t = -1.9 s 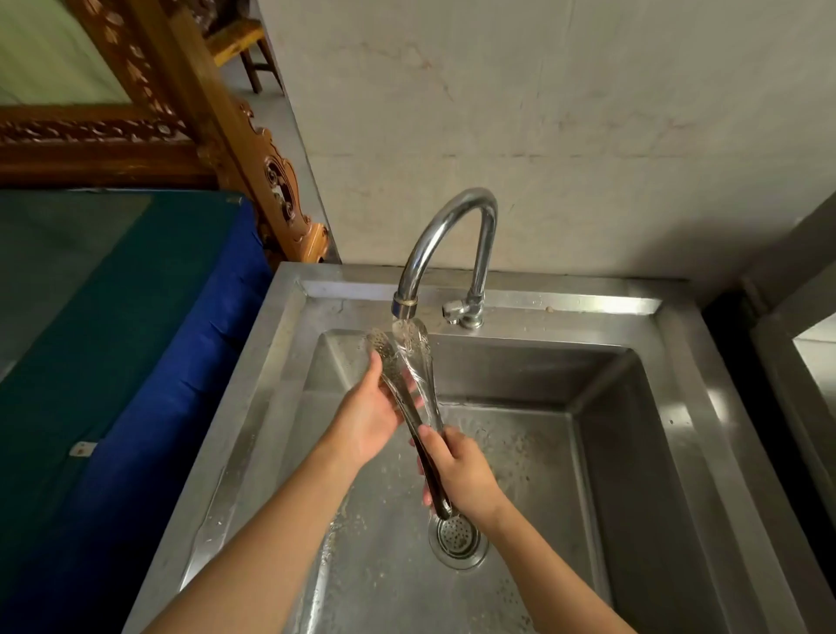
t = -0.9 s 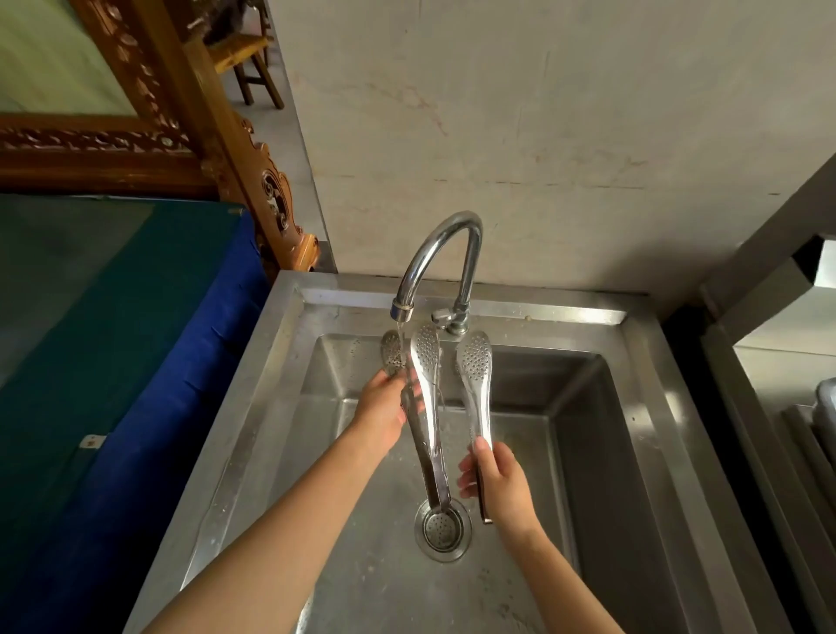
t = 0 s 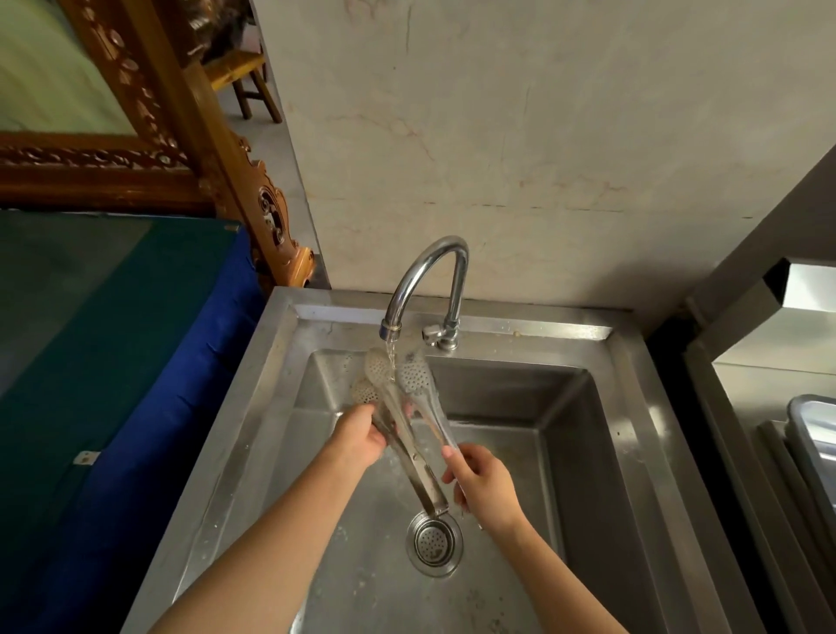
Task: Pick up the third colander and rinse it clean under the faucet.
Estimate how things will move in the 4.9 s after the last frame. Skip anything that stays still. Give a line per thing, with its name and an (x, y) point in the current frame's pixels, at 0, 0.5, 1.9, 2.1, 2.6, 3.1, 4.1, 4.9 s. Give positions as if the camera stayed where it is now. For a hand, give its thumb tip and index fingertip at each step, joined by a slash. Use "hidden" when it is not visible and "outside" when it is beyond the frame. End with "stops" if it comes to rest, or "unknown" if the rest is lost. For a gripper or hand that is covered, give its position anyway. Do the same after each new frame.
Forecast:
perforated steel tongs: (401, 438) (378, 423) (338, 309) (383, 360) (431, 378) (464, 375) (343, 340) (420, 394)
perforated steel tongs: (436, 421) (401, 402) (340, 317) (383, 364) (434, 374) (467, 367) (344, 329) (425, 388)
left hand: (385, 410)/(397, 400) (359, 402)/(367, 392) (341, 267)/(340, 281) (374, 316)/(375, 327) (394, 344)/(403, 341) (394, 342)/(419, 342) (315, 270)/(314, 252) (407, 332)/(403, 326)
right hand: (444, 448)/(445, 464) (408, 416)/(419, 453) (365, 341)/(365, 369) (399, 375)/(408, 405) (456, 385)/(480, 411) (484, 374)/(516, 397) (383, 365)/(375, 367) (454, 366)/(444, 393)

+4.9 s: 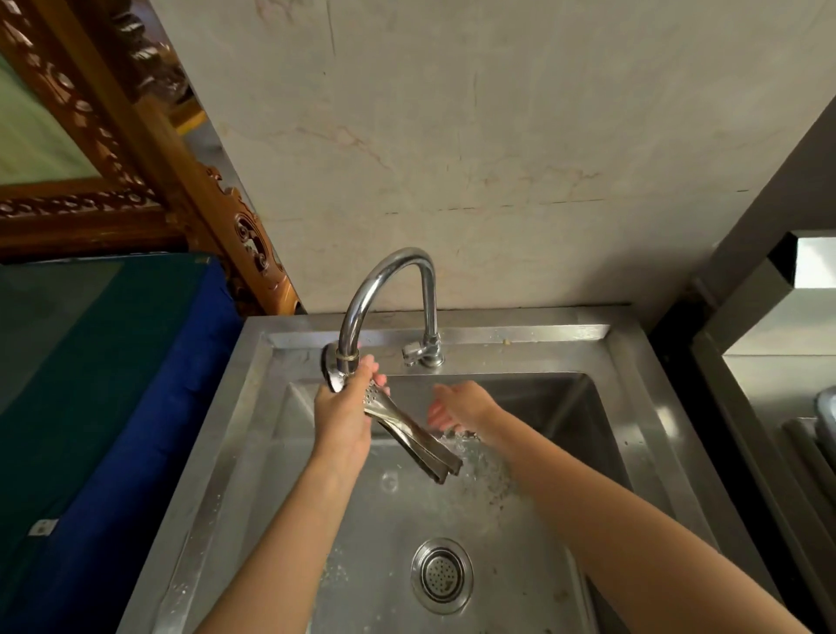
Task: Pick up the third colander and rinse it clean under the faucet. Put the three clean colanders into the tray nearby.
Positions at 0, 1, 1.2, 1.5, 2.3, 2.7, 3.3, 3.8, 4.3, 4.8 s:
perforated steel tongs: (392, 426) (381, 450) (381, 448) (370, 470) (402, 398) (494, 439) (623, 624) outside (639, 621) (801, 554)
perforated steel tongs: (397, 418) (387, 442) (387, 442) (375, 462) (388, 431) (495, 481) outside outside outside outside
left hand: (372, 358)/(368, 352) (376, 369)/(382, 379) (373, 367)/(379, 375) (371, 380)/(378, 391) (374, 236)/(384, 261) (413, 353)/(447, 390) outside/(539, 614) outside (679, 630)/(630, 605) (812, 515)/(761, 485)
right hand: (435, 386)/(427, 418) (409, 359)/(407, 383) (409, 364)/(408, 382) (411, 372)/(412, 398) (430, 451)/(451, 485) (548, 510)/(583, 530) outside outside outside outside

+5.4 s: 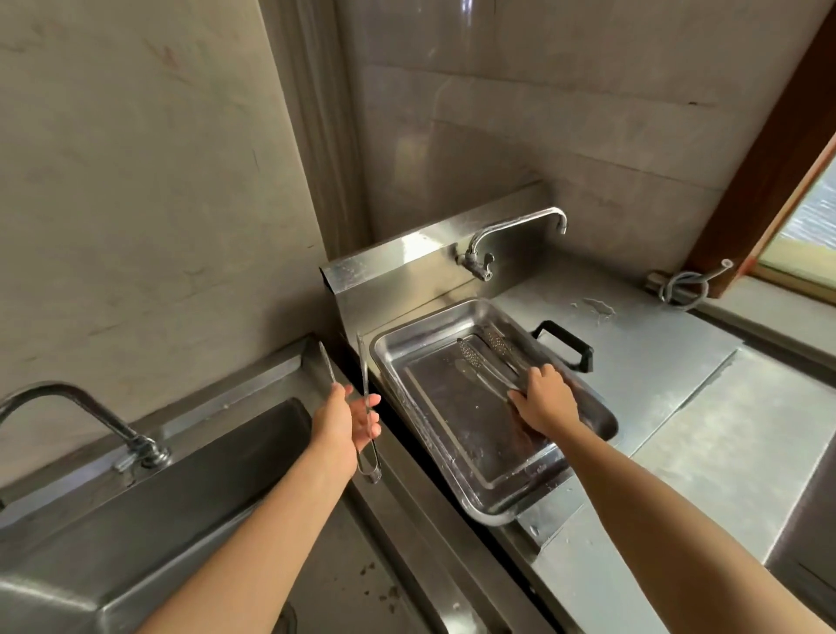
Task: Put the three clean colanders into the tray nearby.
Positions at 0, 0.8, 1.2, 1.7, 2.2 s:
perforated steel tongs: (358, 412) (435, 323) (484, 366) (451, 420) (447, 417)
perforated steel tongs: (503, 369) (528, 379) stops
left hand: (340, 381)/(360, 387) (438, 329)/(452, 330) (398, 380)/(404, 371) (423, 432)/(420, 428) (387, 442)/(395, 442)
right hand: (508, 388)/(528, 381) (459, 377)/(473, 371) (485, 389)/(502, 399) (465, 438)/(484, 432) (460, 446)/(482, 429)

